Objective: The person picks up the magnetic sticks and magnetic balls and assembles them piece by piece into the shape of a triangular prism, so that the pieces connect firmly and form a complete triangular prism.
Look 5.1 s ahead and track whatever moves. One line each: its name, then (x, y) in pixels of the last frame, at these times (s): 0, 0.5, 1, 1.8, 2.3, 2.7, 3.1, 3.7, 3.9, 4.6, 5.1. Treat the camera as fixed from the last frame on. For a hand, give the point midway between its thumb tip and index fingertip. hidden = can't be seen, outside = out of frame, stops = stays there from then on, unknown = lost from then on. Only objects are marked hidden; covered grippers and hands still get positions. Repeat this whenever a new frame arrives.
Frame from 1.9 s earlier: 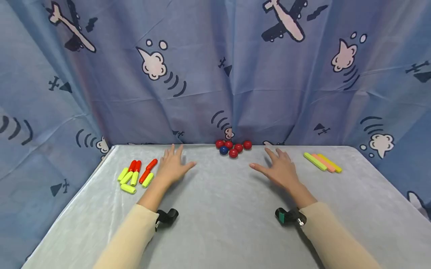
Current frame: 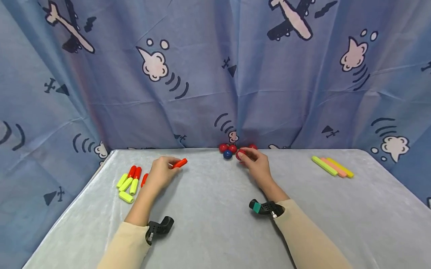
short red magnetic stick: (180, 164) (213, 159) (236, 163) (236, 161) (229, 160) (236, 155) (237, 155) (237, 155) (237, 156) (238, 157) (242, 167)
red magnetic ball: (240, 155) (244, 154) (245, 153) (244, 155) (245, 162) (246, 163) (246, 163) (246, 163) (246, 164) (247, 165) (249, 177)
blue magnetic ball: (228, 155) (228, 155) (228, 155) (228, 155) (228, 155) (228, 155) (226, 154) (224, 151) (222, 146) (229, 149) (234, 154)
left hand: (189, 164) (222, 160) (244, 164) (240, 161) (232, 154) (223, 149) (237, 151) (234, 149) (230, 145) (235, 147) (239, 150)
right hand: (247, 151) (253, 148) (254, 149) (250, 151) (241, 159) (247, 154) (248, 153) (248, 153) (247, 154) stops

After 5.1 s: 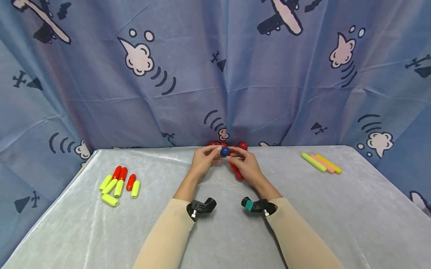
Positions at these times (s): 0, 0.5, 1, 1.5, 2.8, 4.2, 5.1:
red magnetic ball: (240, 175) (240, 174) (241, 173) (241, 172) (241, 172) (241, 173) (219, 166)
blue magnetic ball: (225, 152) (228, 149) (228, 149) (227, 149) (227, 149) (226, 151) (239, 149)
short yellow magnetic stick: (135, 189) (135, 189) (135, 189) hidden (178, 164) (220, 161) (227, 145)
left hand: (229, 147) (228, 152) (198, 160) (154, 176) (187, 163) (228, 162) (231, 164)
right hand: (235, 152) (237, 150) (237, 150) (237, 149) (237, 150) (236, 150) (243, 148)

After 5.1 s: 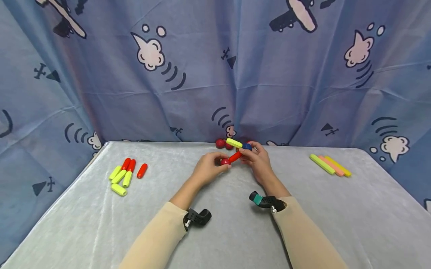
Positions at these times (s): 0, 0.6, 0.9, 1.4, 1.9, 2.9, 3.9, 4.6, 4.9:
short red magnetic stick: (235, 157) (233, 160) (235, 164) stops
blue magnetic ball: (246, 147) (249, 154) (247, 164) (247, 164) (248, 165) stops
short yellow magnetic stick: (234, 143) (238, 148) (242, 152) (243, 152) (242, 153) (242, 153) (245, 156) stops
red magnetic ball: (220, 143) (220, 143) (220, 143) (220, 143) (223, 144) (233, 146) (236, 146) stops
left hand: (238, 162) (235, 161) (235, 162) (223, 145) (232, 145) (241, 145) (238, 143) (188, 143) (159, 152)

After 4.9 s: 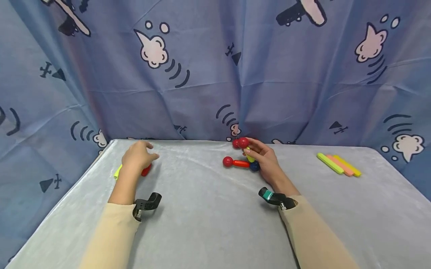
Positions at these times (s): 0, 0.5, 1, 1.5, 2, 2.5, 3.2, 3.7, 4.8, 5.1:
short red magnetic stick: (241, 164) (240, 163) (238, 162) (231, 164) (226, 167) (226, 167) (226, 170) (226, 170) (225, 166) (225, 166)
red magnetic ball: (228, 161) (227, 162) (224, 161) (217, 163) (213, 164) (213, 164) (213, 171) (212, 171) (211, 166) (211, 167)
blue magnetic ball: (255, 166) (253, 164) (251, 164) (244, 166) (240, 170) (239, 170) (240, 170) (239, 170) (239, 164) (238, 164)
short yellow magnetic stick: (249, 155) (248, 155) (246, 155) (241, 156) (235, 159) (235, 159) (234, 160) (232, 158) stops
red magnetic ball: (243, 143) (242, 142) (239, 143) (237, 143) (231, 147) (230, 147) (227, 149) (225, 146) (223, 149) (223, 150)
short red magnetic stick: (146, 170) (147, 170) (173, 156) (205, 153) (214, 154) (215, 154) (218, 159) stops
left hand: (163, 150) (160, 165) (185, 152) (215, 150) (225, 151) (226, 150) (230, 158) (229, 158) (227, 162) (203, 152)
right hand: (252, 143) (252, 143) (250, 143) (245, 144) (240, 147) (239, 147) (237, 148) (237, 151) (233, 161) (233, 160)

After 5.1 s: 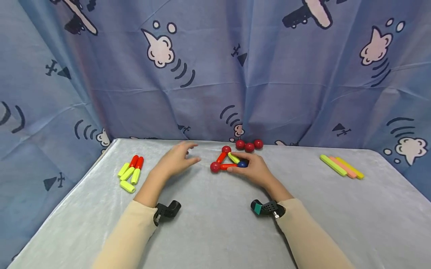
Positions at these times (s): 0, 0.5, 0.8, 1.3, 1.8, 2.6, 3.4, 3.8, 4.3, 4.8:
short red magnetic stick: (228, 167) (228, 166) (228, 166) (228, 166) (228, 166) (228, 166) (221, 157) (220, 157) (221, 158) (222, 163)
blue magnetic ball: (242, 165) (242, 165) (242, 165) (242, 165) (242, 165) (242, 165) (240, 165) (233, 172) (232, 175) (221, 183)
short yellow magnetic stick: (234, 158) (234, 158) (234, 158) (234, 158) (234, 158) (234, 158) (233, 158) (231, 161) (231, 163) (228, 173)
red magnetic ball: (226, 150) (226, 150) (226, 150) (226, 150) (226, 150) (226, 150) (226, 151) (229, 153) (230, 154) (235, 163)
short red magnetic stick: (222, 158) (221, 158) (221, 158) (221, 158) (221, 158) (221, 158) (227, 167) (221, 167) (220, 169) (215, 172)
short yellow magnetic stick: (124, 170) (124, 170) (123, 168) (124, 165) (147, 147) (210, 155) (212, 156) (209, 155) stops
left hand: (207, 152) (148, 154) (138, 166) (139, 164) (161, 147) (222, 153) (224, 163) (221, 159) stops

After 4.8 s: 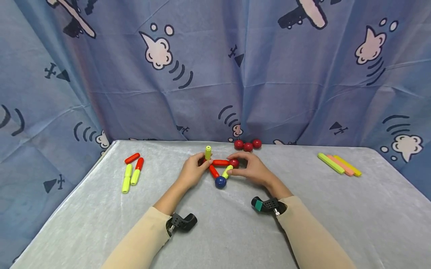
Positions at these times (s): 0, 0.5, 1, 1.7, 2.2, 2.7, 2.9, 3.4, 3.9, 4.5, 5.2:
short red magnetic stick: (221, 163) (226, 162) (228, 160) (228, 160) (228, 160) (228, 160) (228, 160) (228, 160) (228, 160) (230, 159) (232, 167)
red magnetic ball: (208, 162) (217, 155) (219, 153) (219, 153) (219, 153) (219, 153) (219, 153) (219, 153) (219, 153) (226, 150) (236, 158)
blue magnetic ball: (220, 182) (211, 174) (211, 172) (211, 172) (211, 172) (211, 172) (211, 172) (211, 172) (211, 172) (210, 164) (210, 162)
red magnetic ball: (234, 163) (238, 167) (237, 166) (237, 166) (237, 166) (237, 166) (237, 166) (237, 166) (237, 166) (235, 169) (228, 178)
short red magnetic stick: (214, 172) (215, 164) (216, 162) (216, 162) (216, 162) (216, 162) (216, 162) (216, 162) (216, 162) (219, 157) (224, 160)
short yellow magnetic stick: (208, 152) (218, 146) (221, 144) (221, 144) (221, 144) (221, 144) (221, 144) (221, 144) (221, 144) (228, 142) (236, 149)
short yellow magnetic stick: (126, 185) (126, 185) (125, 185) (124, 185) (123, 177) (122, 169) (148, 156) (204, 152) (213, 158) (210, 153) (210, 150)
left hand: (219, 157) (217, 155) (182, 150) (136, 174) (135, 175) (136, 160) (159, 149) (216, 148) (224, 154) (221, 159) (220, 157)
right hand: (234, 165) (232, 164) (233, 163) (233, 163) (233, 163) (233, 163) (233, 163) (234, 162) (233, 161) (235, 157) (241, 154)

